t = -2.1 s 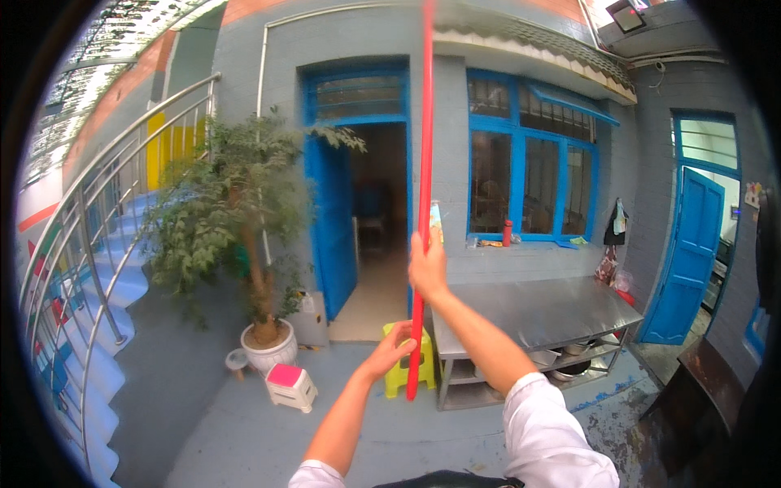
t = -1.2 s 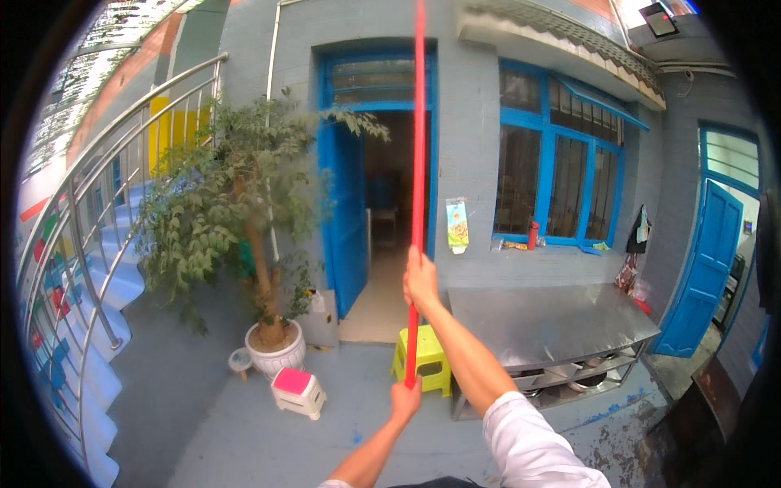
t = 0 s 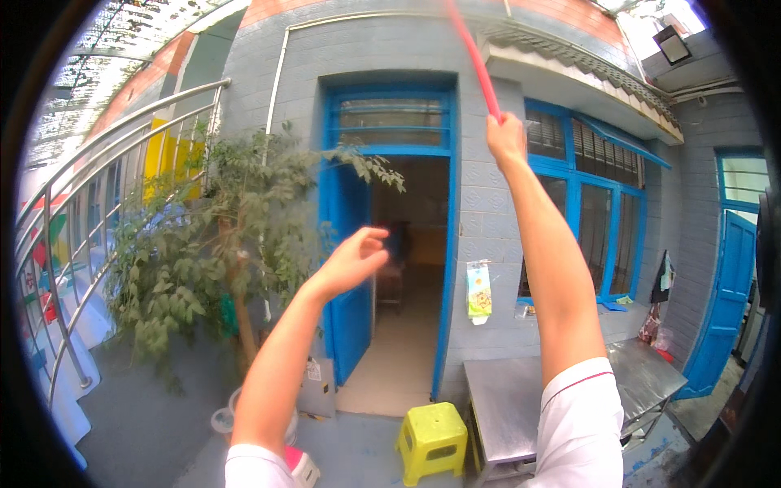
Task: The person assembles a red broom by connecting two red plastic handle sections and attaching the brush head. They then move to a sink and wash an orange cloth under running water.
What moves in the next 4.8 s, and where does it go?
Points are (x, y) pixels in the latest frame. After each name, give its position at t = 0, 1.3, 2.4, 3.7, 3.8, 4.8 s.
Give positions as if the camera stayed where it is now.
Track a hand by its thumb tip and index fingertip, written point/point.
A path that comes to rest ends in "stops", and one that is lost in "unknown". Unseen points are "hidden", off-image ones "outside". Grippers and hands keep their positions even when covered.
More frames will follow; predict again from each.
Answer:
red long-handled broom: (470, 49) (446, 289) (383, 377) (366, 461) (366, 465) outside
left hand: (387, 256)/(386, 235) (407, 241)/(427, 243) (435, 465)/(428, 478) (407, 484)/outside (405, 484)/outside outside
right hand: (489, 117)/(497, 116) (433, 424)/(436, 431) outside outside outside outside

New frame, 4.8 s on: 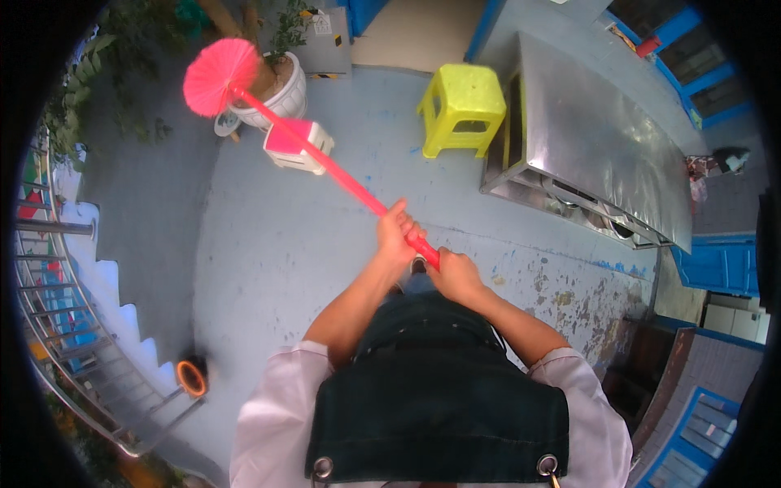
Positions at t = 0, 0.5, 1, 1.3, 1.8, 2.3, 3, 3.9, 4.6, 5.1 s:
red long-handled broom: (378, 207) (374, 192) (432, 168) (468, 79) outside outside outside hidden outside outside
blue wooden door: (364, 12) (364, 12) (364, 12) (364, 12) (364, 12) (364, 12) (364, 12) outside hidden hidden
left hand: (403, 202)/(398, 215) (388, 183)/(396, 202) (362, 169)/(375, 172) (340, 260)/(334, 265) (332, 134)/(333, 139) (346, 47)/(347, 53) outside outside outside outside
right hand: (430, 265)/(438, 263) (420, 258)/(429, 261) (471, 236)/(476, 243) (470, 143)/(473, 153) outside outside outside unknown

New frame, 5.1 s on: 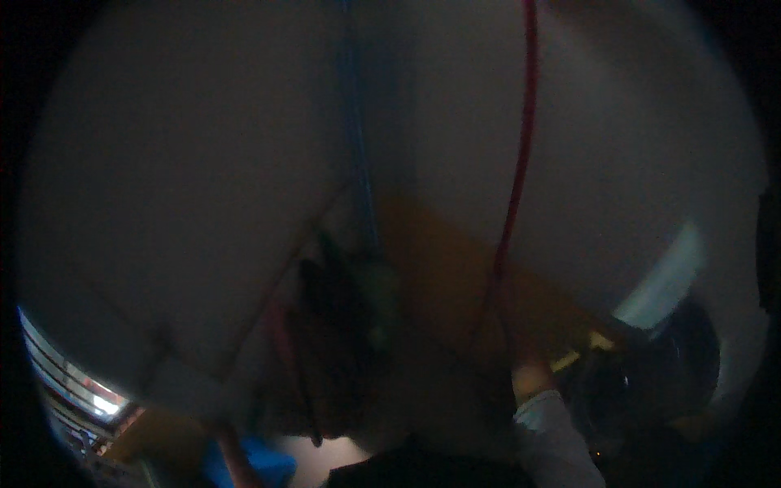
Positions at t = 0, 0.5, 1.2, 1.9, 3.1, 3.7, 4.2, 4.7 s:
red long-handled broom: (516, 195) (438, 142) (455, 199) hidden hidden hidden hidden hidden
blue wooden door: (159, 244) (190, 161) (217, 207) (531, 237) (454, 184) hidden hidden hidden
left hand: (184, 407)/(184, 394) (181, 374)/(180, 372) (246, 426)/(246, 398) (428, 445)/(417, 419) (302, 335)/(292, 342) (239, 242)/(242, 249) (194, 224)/(203, 230) (155, 240)/(162, 241)
right hand: (489, 275)/(500, 264) (442, 199)/(454, 193) (482, 272)/(497, 258) (535, 379)/(532, 382) (336, 245)/(338, 250) (254, 213)/(257, 216) (201, 213)/(206, 211) (159, 228)/(163, 224)

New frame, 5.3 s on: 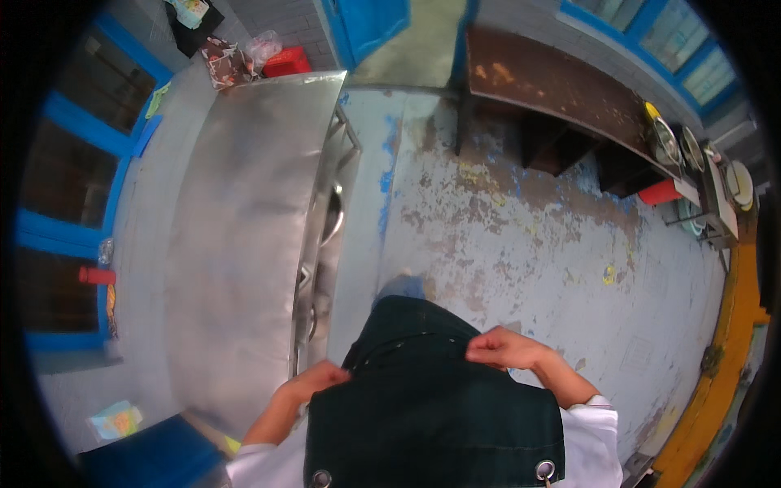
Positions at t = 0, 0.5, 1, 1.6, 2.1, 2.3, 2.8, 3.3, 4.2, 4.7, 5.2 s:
large steel basin of yellow liquid: (692, 149) (692, 149) (692, 149) (692, 149) (692, 149) (692, 149) (693, 148) (687, 149) (675, 143) (662, 134) (648, 117)
empty steel bowl: (665, 143) (665, 143) (665, 143) (665, 143) (665, 143) (665, 143) (665, 143) (665, 143) (665, 143) (637, 131) (629, 103)
left hand: (350, 385)/(346, 393) (344, 235)/(338, 244) (544, 147)/(541, 143) (635, 196)/(632, 194) (688, 197)/(687, 196) (687, 182)/(686, 175) (676, 152)/(669, 147) (673, 158)/(670, 157) (669, 167)/(663, 172) (634, 157)/(631, 161) (633, 129)/(621, 128)
right hand: (469, 360)/(481, 368) (512, 325)/(518, 332) (601, 227)/(595, 230) (607, 285)/(606, 287) (640, 290)/(640, 296) (685, 241)/(682, 242) (693, 183)/(692, 187) (692, 162)/(691, 163) (674, 148)/(677, 154) (666, 138)/(666, 143) (658, 128)/(652, 131)

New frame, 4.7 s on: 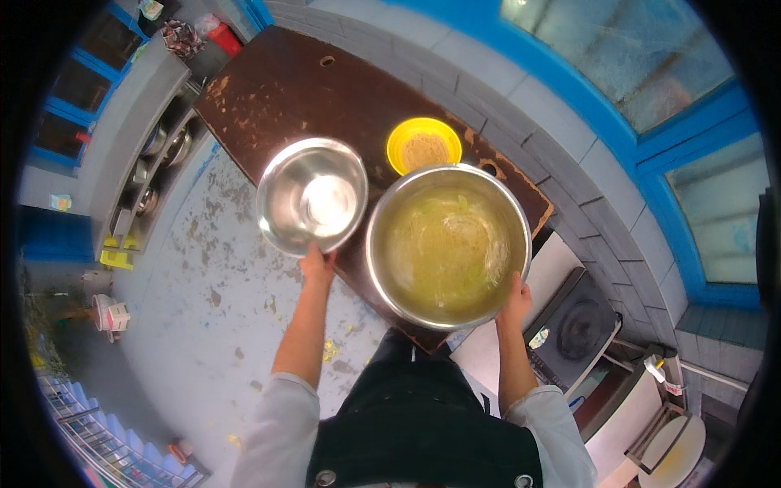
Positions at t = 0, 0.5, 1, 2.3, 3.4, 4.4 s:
large steel basin of yellow liquid: (448, 248) (431, 193) (441, 171) (441, 171) hidden hidden
empty steel bowl: (312, 196) (312, 139) (316, 128) (316, 128) hidden hidden
left hand: (312, 238)/(316, 241) (276, 186)/(305, 180) (263, 318)/(262, 316) (179, 134)/(181, 137) outside/(294, 1) outside
right hand: (517, 274)/(510, 283) (494, 239)/(484, 238) (469, 242)/(468, 256) (243, 87)/(244, 90) (283, 32)/(280, 37) outside/(441, 2)

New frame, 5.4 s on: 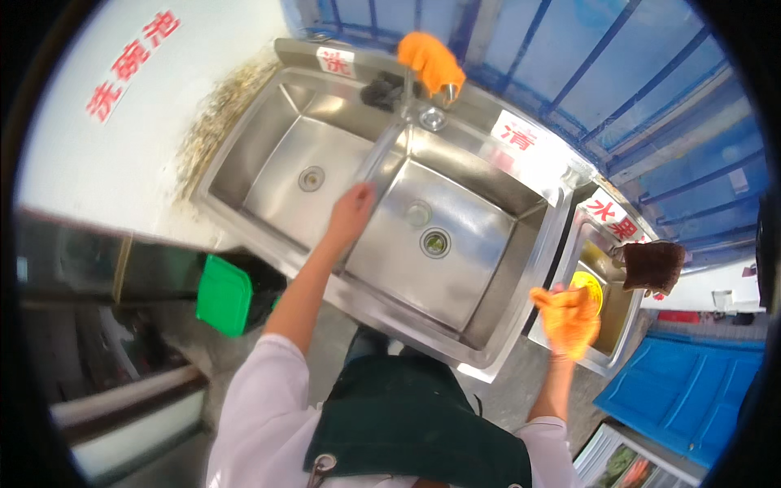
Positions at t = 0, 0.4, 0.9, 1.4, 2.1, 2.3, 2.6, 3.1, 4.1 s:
orange cloth: (569, 317) (480, 307) (462, 277) (455, 293) (457, 205) (444, 206) (461, 187) (457, 193) (497, 287)
chrome faucet handle: (404, 107) (405, 115) (405, 107) hidden hidden hidden hidden hidden (429, 109)
left hand: (361, 209)/(361, 203) (401, 109)/(403, 111) (390, 131)/(403, 124) (404, 180)/(406, 157) (434, 211)/(436, 214) (436, 205)/(438, 210) (435, 188)/(439, 192) (436, 186)/(434, 195) (464, 224)/(467, 226)
right hand: (614, 306)/(600, 285) (506, 299)/(485, 293) (459, 258)/(455, 263) (451, 274)/(446, 278) (432, 225)/(438, 215) (439, 205)/(437, 200) (429, 205)/(433, 195) (439, 215)/(433, 204) (498, 332)/(495, 327)

